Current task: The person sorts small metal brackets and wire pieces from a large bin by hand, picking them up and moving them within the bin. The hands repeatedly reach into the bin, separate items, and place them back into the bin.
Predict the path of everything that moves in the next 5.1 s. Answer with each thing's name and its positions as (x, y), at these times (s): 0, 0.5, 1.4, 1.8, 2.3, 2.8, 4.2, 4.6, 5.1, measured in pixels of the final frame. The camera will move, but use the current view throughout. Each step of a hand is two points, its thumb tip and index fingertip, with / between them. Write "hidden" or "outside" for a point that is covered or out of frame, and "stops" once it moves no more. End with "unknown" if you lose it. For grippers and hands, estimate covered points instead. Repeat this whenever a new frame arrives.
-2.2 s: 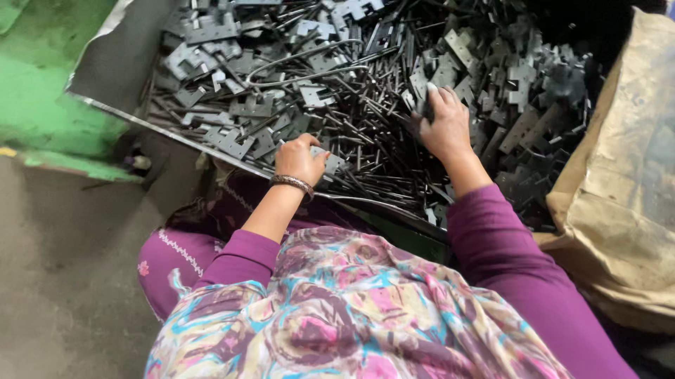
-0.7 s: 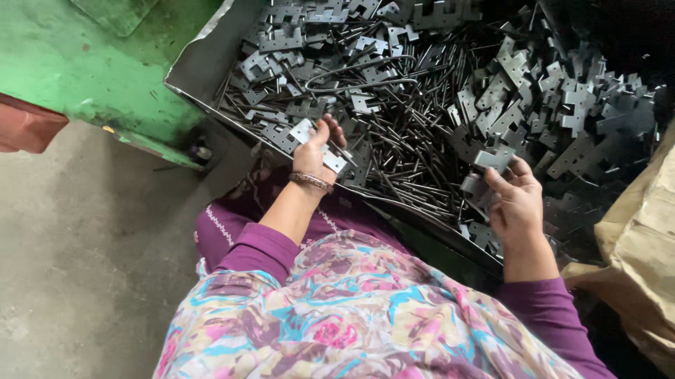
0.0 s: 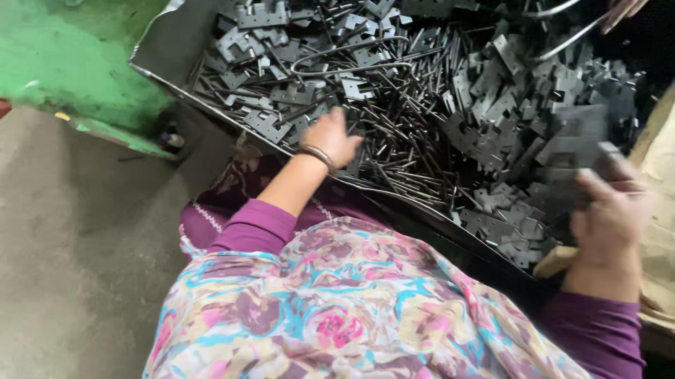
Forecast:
notched metal hinge leaf: (586, 153) outside outside hidden hidden hidden hidden hidden hidden
tabbed metal hinge leaf: (567, 155) outside outside hidden hidden hidden hidden hidden hidden
notched metal hinge leaf: hidden (324, 114) (326, 115) (356, 130) (309, 129) (418, 149) hidden hidden hidden
tabbed metal hinge leaf: hidden hidden (556, 153) (451, 150) (448, 153) (427, 162) hidden hidden hidden
notched metal hinge leaf: hidden hidden hidden hidden hidden hidden (314, 101) (335, 117) (349, 139)
tabbed metal hinge leaf: hidden hidden hidden hidden hidden hidden (503, 157) (473, 164) (465, 164)
left hand: (356, 142)/(334, 118) (321, 145)/(311, 123) (331, 164)/(332, 131) (352, 147)/(353, 142) (326, 144)/(326, 96) (419, 162)/(419, 156) (326, 131)/(339, 78) (342, 144)/(337, 127) (339, 148)/(341, 145)
right hand: (579, 180)/(584, 161) (652, 192)/(664, 179) (590, 138)/(588, 123) (454, 175)/(452, 165) (443, 169)/(449, 156) (434, 176)/(433, 155) (498, 163)/(506, 157) (488, 165)/(489, 159) (492, 153)/(490, 148)

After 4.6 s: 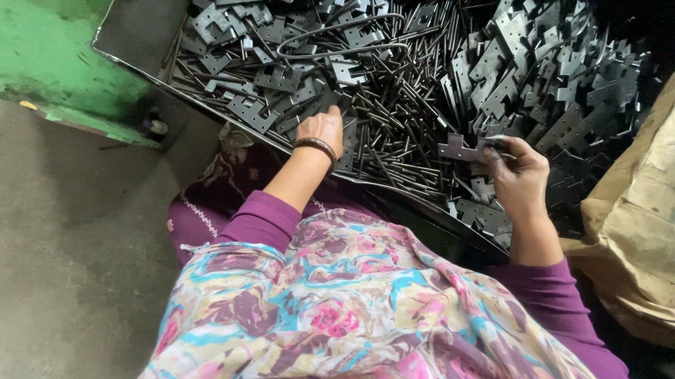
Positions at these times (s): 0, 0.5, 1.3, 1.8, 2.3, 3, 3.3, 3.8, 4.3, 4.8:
notched metal hinge leaf: (327, 105) (343, 128) (399, 140) outside hidden hidden hidden hidden hidden hidden
tabbed metal hinge leaf: (470, 149) (463, 149) (404, 143) outside hidden hidden hidden hidden hidden hidden
notched metal hinge leaf: hidden hidden hidden (323, 106) (338, 98) (330, 85) (340, 125) (452, 146) hidden hidden
tabbed metal hinge leaf: hidden hidden hidden hidden (493, 136) (527, 129) (459, 133) (460, 148) (569, 171) outside
notched metal hinge leaf: hidden hidden hidden hidden hidden hidden hidden hidden (331, 92) (345, 110)
left hand: (336, 132)/(330, 115) (333, 137)/(335, 134) (408, 153)/(409, 140) (349, 148)/(337, 118) (336, 85)/(342, 76) (353, 91)/(355, 94) (350, 108)/(359, 96) (364, 121)/(353, 107) (357, 129)/(341, 120) (367, 102)/(366, 100)
right hand: (487, 150)/(487, 144) (490, 137)/(488, 132) (412, 179)/(413, 133) outside (467, 144)/(497, 120) (538, 116)/(539, 108) (461, 132)/(475, 99) (474, 153)/(469, 126) outside (451, 103)/(480, 77)

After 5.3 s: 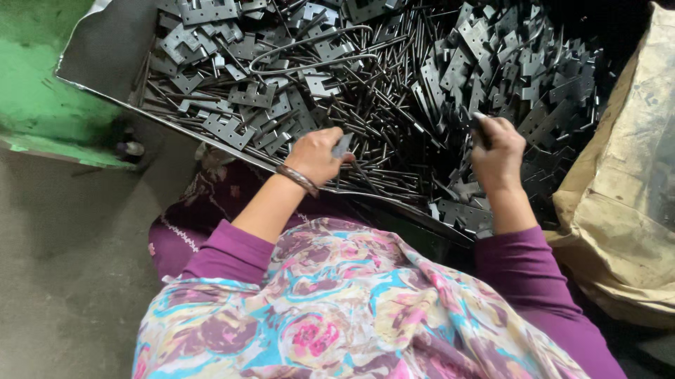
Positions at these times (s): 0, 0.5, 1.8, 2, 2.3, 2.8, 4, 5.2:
notched metal hinge leaf: (341, 146) (302, 141) outside outside outside outside outside hidden
tabbed metal hinge leaf: (478, 131) (460, 117) outside outside outside outside outside hidden
notched metal hinge leaf: hidden hidden (295, 115) (304, 119) (344, 149) (357, 138) (596, 119) hidden
tabbed metal hinge leaf: hidden hidden hidden hidden (453, 126) (474, 142) (605, 122) hidden
notched metal hinge leaf: hidden hidden hidden hidden hidden hidden (312, 119) (354, 138)
left hand: (344, 152)/(339, 148) (312, 120)/(319, 114) (279, 135)/(273, 131) (315, 145)/(303, 138) (345, 141)/(346, 141) (352, 130)/(352, 128) (328, 149)/(329, 129) (348, 133)/(350, 128)
right hand: (478, 129)/(478, 114) (483, 94)/(473, 93) outside (507, 138)/(526, 123) (439, 126)/(455, 113) (498, 156)/(498, 137) (600, 147)/(614, 126) (468, 145)/(475, 143)

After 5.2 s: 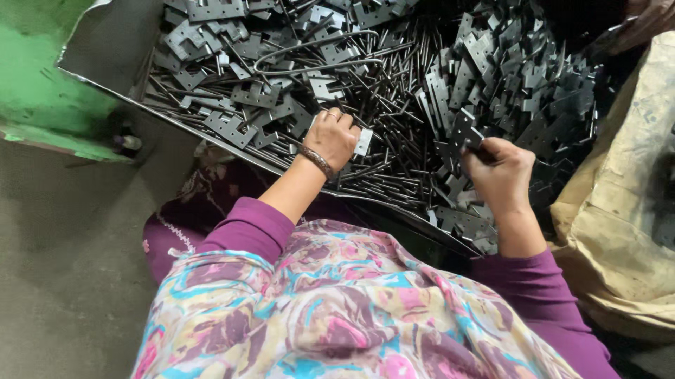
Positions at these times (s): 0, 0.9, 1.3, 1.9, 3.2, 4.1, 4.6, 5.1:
notched metal hinge leaf: (354, 138) (310, 148) (355, 164) (375, 173) outside hidden hidden hidden
tabbed metal hinge leaf: (462, 139) (466, 145) (497, 144) (381, 175) outside hidden hidden hidden
steel hinge pin: hidden (319, 147) (363, 165) hidden hidden hidden hidden hidden
notched metal hinge leaf: hidden hidden hidden hidden hidden (350, 70) (402, 142) (321, 113)
tabbed metal hinge leaf: hidden hidden hidden hidden hidden (448, 163) (449, 163) (455, 143)
left hand: (348, 133)/(351, 127) (324, 130)/(329, 125) (375, 154)/(386, 141) (369, 141)/(381, 144) (321, 138)/(344, 110) (332, 102)/(329, 63) (401, 134)/(406, 125) (334, 90)/(345, 89)
right hand: (466, 150)/(473, 149) (472, 149)/(475, 131) (508, 157)/(530, 119) (388, 180)/(381, 152) (664, 188)/outside (448, 151)/(449, 145) (464, 147)/(453, 147) (459, 142)/(459, 125)

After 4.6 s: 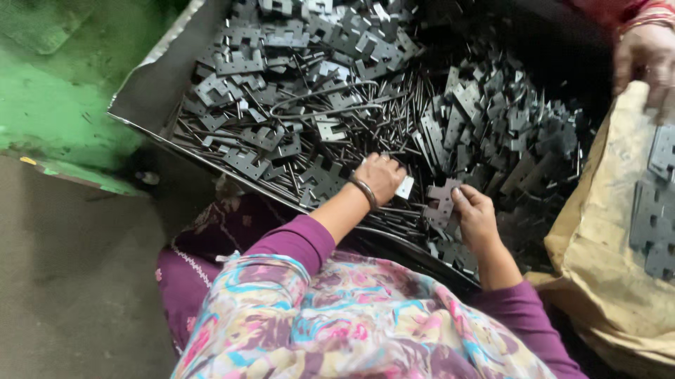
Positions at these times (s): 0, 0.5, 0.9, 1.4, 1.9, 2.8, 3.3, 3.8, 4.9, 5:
notched metal hinge leaf: (397, 184) (321, 161) (386, 186) (663, 218) (645, 218) hidden hidden hidden hidden hidden
tabbed metal hinge leaf: (442, 203) (445, 185) (394, 193) (669, 223) (653, 222) hidden hidden hidden hidden hidden
notched metal hinge leaf: hidden hidden hidden (330, 175) (356, 181) (338, 165) (380, 198) (297, 155) (652, 196) outside
tabbed metal hinge leaf: hidden hidden hidden hidden (463, 164) (461, 175) (432, 209) (439, 192) (658, 202) outside
left hand: (396, 177)/(400, 169) (332, 141)/(343, 139) (394, 193)/(391, 188) (346, 219)/(340, 180) (354, 187)/(355, 170) (351, 181)/(338, 168) (374, 196)/(371, 193) (305, 137)/(314, 139) (362, 213)/(351, 195) (370, 217)/(363, 200)
right hand: (455, 189)/(445, 189) (449, 184)/(448, 168) (403, 209)/(401, 181) (634, 216)/(661, 189) (447, 183)/(466, 164) (454, 181)/(464, 162) (432, 210)/(430, 196) (444, 191)/(438, 176) (619, 214)/(640, 190) (643, 226)/outside

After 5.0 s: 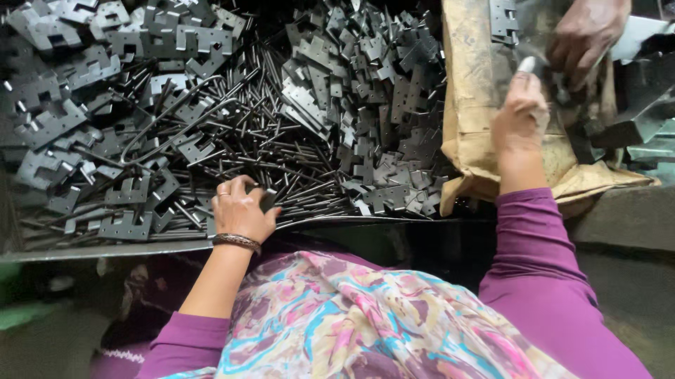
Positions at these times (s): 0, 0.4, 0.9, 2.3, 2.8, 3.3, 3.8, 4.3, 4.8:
notched metal hinge leaf: (533, 68) (499, 101) (499, 101) hidden hidden hidden hidden hidden hidden
tabbed metal hinge leaf: (539, 71) (506, 100) (506, 100) hidden hidden hidden hidden hidden hidden
notched metal hinge leaf: (253, 198) (162, 190) (233, 207) (336, 156) (490, 102) (490, 120) hidden hidden hidden
tabbed metal hinge leaf: hidden hidden (319, 171) (344, 156) (496, 103) (497, 120) hidden hidden hidden
notched metal hinge leaf: hidden hidden hidden (236, 214) (235, 208) (230, 193) (171, 163) (211, 191) (163, 219)
tabbed metal hinge leaf: hidden hidden hidden hidden hidden (295, 103) (298, 95) (299, 160) (311, 150)
left hand: (278, 210)/(263, 196) (141, 184)/(172, 172) (266, 211)/(249, 204) (234, 222)/(203, 214) (243, 212)/(202, 199) (235, 187)/(232, 183) (195, 168)/(181, 152) (207, 184)/(202, 179) (156, 197)/(164, 187)
right hand: (515, 99)/(532, 65) (367, 175)/(360, 150) (354, 161)/(349, 141) (377, 154)/(368, 127) (475, 98)/(480, 78) (302, 126)/(304, 98) (313, 128)/(308, 97) (311, 169)/(303, 152) (316, 151)/(306, 131)

